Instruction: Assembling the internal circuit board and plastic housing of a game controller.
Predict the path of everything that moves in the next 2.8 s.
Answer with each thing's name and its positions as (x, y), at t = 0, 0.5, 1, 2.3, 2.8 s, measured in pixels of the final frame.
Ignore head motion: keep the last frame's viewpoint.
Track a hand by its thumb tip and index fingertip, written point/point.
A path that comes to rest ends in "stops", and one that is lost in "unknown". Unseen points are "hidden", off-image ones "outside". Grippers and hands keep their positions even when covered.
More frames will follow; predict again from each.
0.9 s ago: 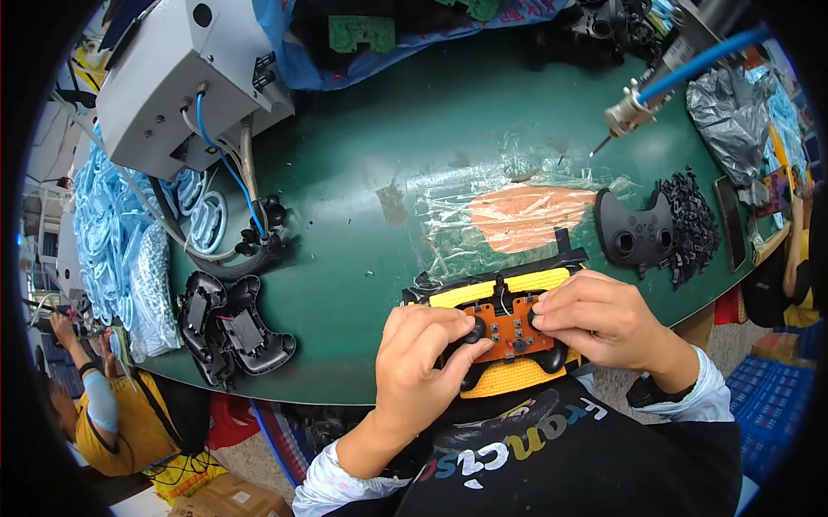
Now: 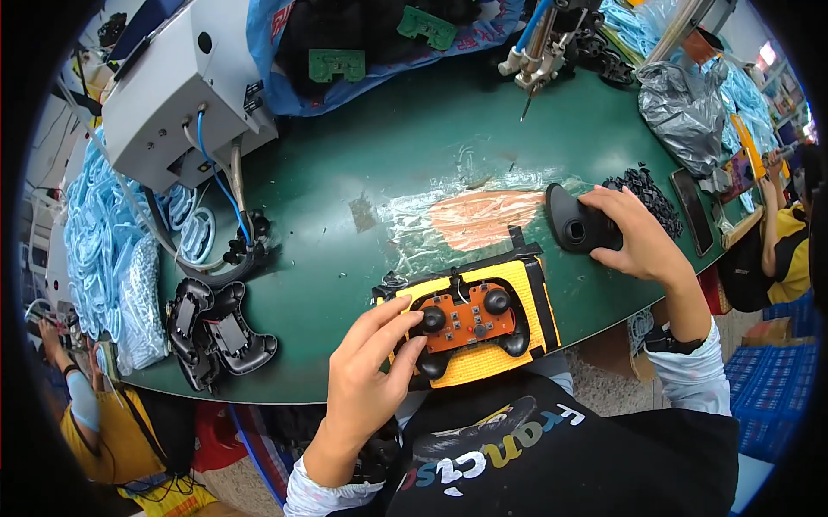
black controller front shell: (582, 222) (517, 224) (484, 301) (465, 329) (497, 369)
black controller body with orange circuit board: (468, 324) (490, 339) (490, 339) hidden (493, 378)
left hand: (413, 341)/(415, 310) (485, 339)/(490, 260) (438, 352)/(393, 268) (455, 358)/(425, 298) (478, 383)/(473, 353)
right hand: (601, 252)/(586, 196) (534, 335)/(544, 117) (520, 326)/(506, 260) (490, 362)/(479, 303) (494, 383)/(491, 351)

